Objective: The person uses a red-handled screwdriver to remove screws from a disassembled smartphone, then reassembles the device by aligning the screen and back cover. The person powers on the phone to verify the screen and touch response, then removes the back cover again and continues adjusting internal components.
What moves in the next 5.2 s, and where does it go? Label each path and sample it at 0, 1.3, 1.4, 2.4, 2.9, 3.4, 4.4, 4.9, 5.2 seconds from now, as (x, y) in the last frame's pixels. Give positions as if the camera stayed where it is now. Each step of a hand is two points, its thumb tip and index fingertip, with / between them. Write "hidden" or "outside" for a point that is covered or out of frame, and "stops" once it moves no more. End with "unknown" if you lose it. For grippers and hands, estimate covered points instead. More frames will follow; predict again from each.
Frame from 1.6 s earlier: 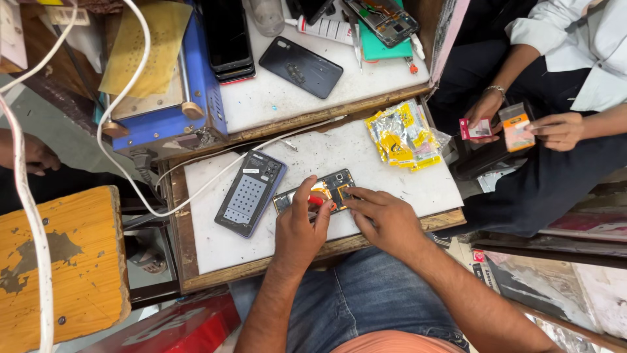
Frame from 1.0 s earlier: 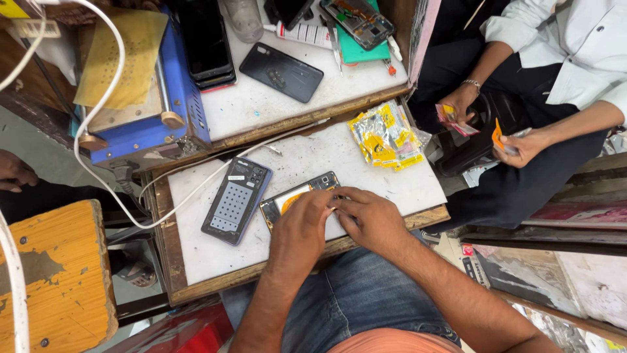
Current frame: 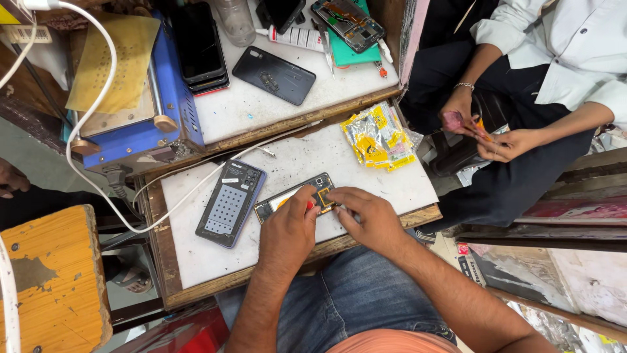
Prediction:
red-handled screwdriver: (310, 205) (307, 203) (307, 203) (285, 210) (211, 228) (172, 236) (134, 244) (159, 231) (167, 233)
clear plastic bag of parts: hidden hidden hidden hidden hidden hidden hidden (394, 123) (382, 150)
disassembled smartphone with orange flex cable: (295, 200) (296, 200) (295, 201) (285, 210) (277, 213) (271, 213) (256, 212) stops
left hand: (319, 210)/(310, 188) (320, 208)/(319, 191) (319, 207)/(304, 186) (302, 211)/(280, 189) (227, 223)/(190, 210) (191, 229)/(148, 220) (154, 234)/(103, 229) (177, 226)/(130, 216) (184, 227)/(140, 215)
right hand: (338, 212)/(330, 196) (344, 207)/(336, 193) (343, 210)/(336, 196) (325, 223)/(319, 209) (318, 228)/(312, 219) (312, 223)/(307, 214) (205, 207)/(196, 196) (381, 99)/(375, 105) (378, 116)/(380, 140)

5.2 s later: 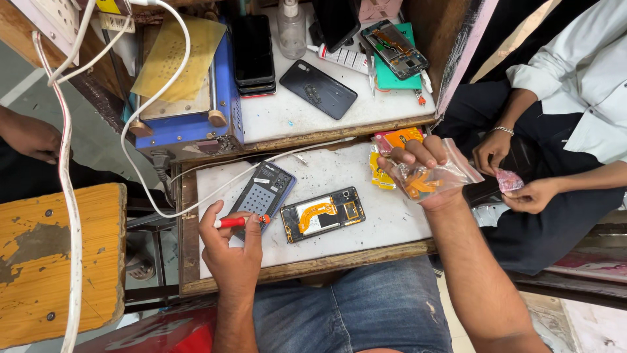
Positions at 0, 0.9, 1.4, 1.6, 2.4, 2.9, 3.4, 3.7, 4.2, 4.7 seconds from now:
red-handled screwdriver: (240, 222) (302, 218) (345, 217) (352, 217) (368, 233) hidden hidden hidden hidden hidden
clear plastic bag of parts: (431, 172) (396, 146) stops
disassembled smartphone with orange flex cable: (322, 214) (322, 214) (328, 222) (329, 223) (327, 228) stops
left hand: (255, 218)/(221, 203) (315, 219)/(293, 197) (360, 222)/(346, 195) (367, 223)/(352, 196) (370, 232)/(374, 209) (384, 235)/(382, 216) (381, 235)/(379, 215) stops
right hand: (448, 143)/(445, 165) (390, 199)/(382, 185) (381, 224)/(370, 205) (384, 227)/(372, 209) (381, 231)/(369, 217) (379, 238)/(372, 223) (383, 235)/(375, 219) (386, 235)/(376, 218) (383, 241)/(378, 228) (382, 246)/(378, 229)

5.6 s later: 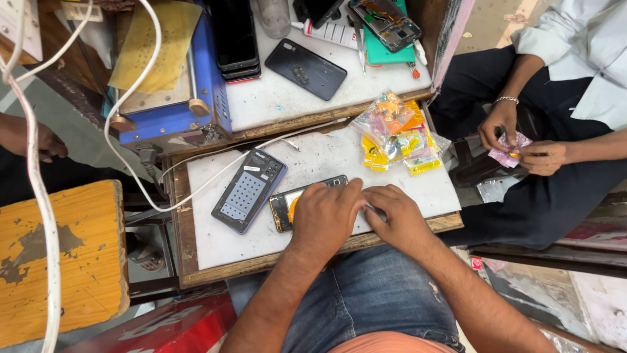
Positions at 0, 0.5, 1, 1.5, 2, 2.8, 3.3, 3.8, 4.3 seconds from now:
red-handled screwdriver: hidden (334, 193) (316, 190) (299, 187) (287, 183) (218, 203) (325, 166) hidden hidden
left hand: (361, 203)/(357, 187) (351, 194)/(334, 175) (331, 190)/(311, 170) (313, 184)/(291, 169) (298, 181)/(277, 167) (227, 196)/(194, 187) (336, 168)/(320, 143) (349, 173)/(352, 149) (359, 171)/(366, 144)
right hand: (367, 212)/(361, 198) (362, 212)/(360, 199) (356, 215)/(359, 208) (366, 210)/(358, 200) (361, 207)/(353, 196) (299, 165)/(286, 156) (369, 197)/(364, 189) (364, 201)/(360, 191) (361, 204)/(359, 192)

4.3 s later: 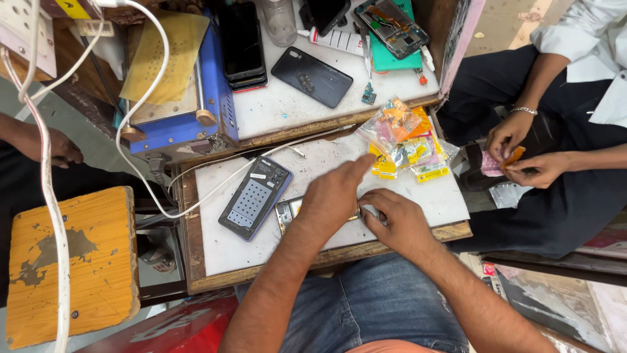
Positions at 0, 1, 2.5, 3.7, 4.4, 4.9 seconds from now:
red-handled screwdriver: hidden hidden (290, 200) (312, 189) (335, 176) (336, 173)
left hand: (361, 182)/(369, 155) (355, 180)/(360, 156) (304, 199)/(281, 181) (325, 189)/(302, 167) (345, 180)/(332, 154) (352, 183)/(356, 160)
right hand: (364, 214)/(361, 202) (363, 198)/(360, 179) (349, 186)/(355, 184) (354, 185)/(349, 176) (359, 196)/(355, 174) (358, 198)/(359, 178)

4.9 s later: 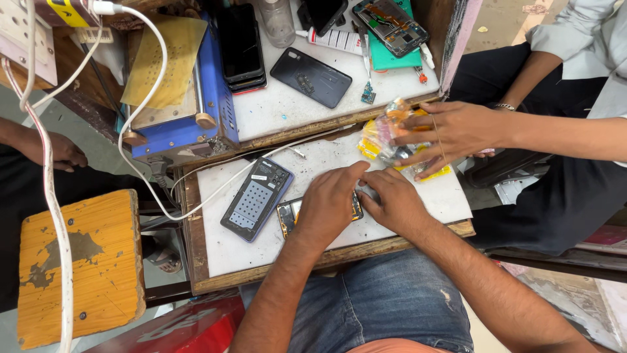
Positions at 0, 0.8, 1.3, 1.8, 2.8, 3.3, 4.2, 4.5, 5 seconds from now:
red-handled screwdriver: (338, 174) (339, 169) (293, 199) (294, 204) (295, 204) (294, 204) (234, 217) (198, 237) (279, 205)
left hand: (354, 184)/(358, 162) (351, 176)/(342, 149) (307, 199)/(285, 182) (308, 202)/(287, 188) (307, 203)/(286, 188) (308, 202)/(288, 188) (243, 213)/(215, 207) (207, 230)/(176, 227) (291, 206)/(261, 186)
right hand: (361, 198)/(361, 178) (357, 191)/(356, 181) (352, 189)/(357, 186) (350, 184)/(355, 179) (352, 186)/(353, 184) (356, 187)/(352, 181) (302, 190)/(305, 182) (256, 205)/(257, 194) (348, 170)/(347, 163)

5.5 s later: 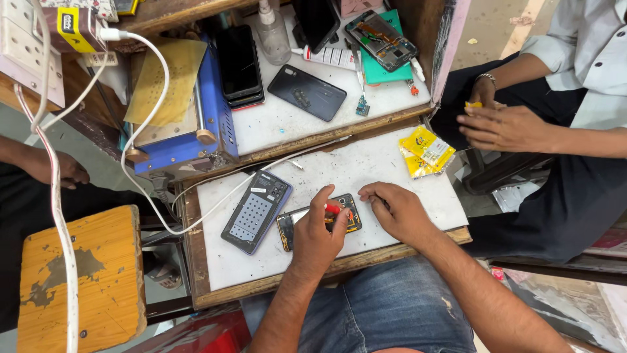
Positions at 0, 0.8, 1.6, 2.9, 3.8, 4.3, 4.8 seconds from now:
red-handled screwdriver: (334, 209) hidden hidden hidden (257, 236) (229, 249) (195, 254)
left hand: (348, 213)/(330, 187) (356, 219)/(369, 200) (365, 214)/(367, 193) (365, 214)/(364, 192) (271, 228)/(243, 220) (241, 241)/(212, 237) (203, 245)/(174, 246)
right hand: (374, 200)/(363, 192) (369, 209)/(358, 198) (371, 210)/(362, 197) (367, 228)/(363, 211) (356, 223)/(358, 216) (352, 223)/(354, 212) (354, 224)/(355, 211)

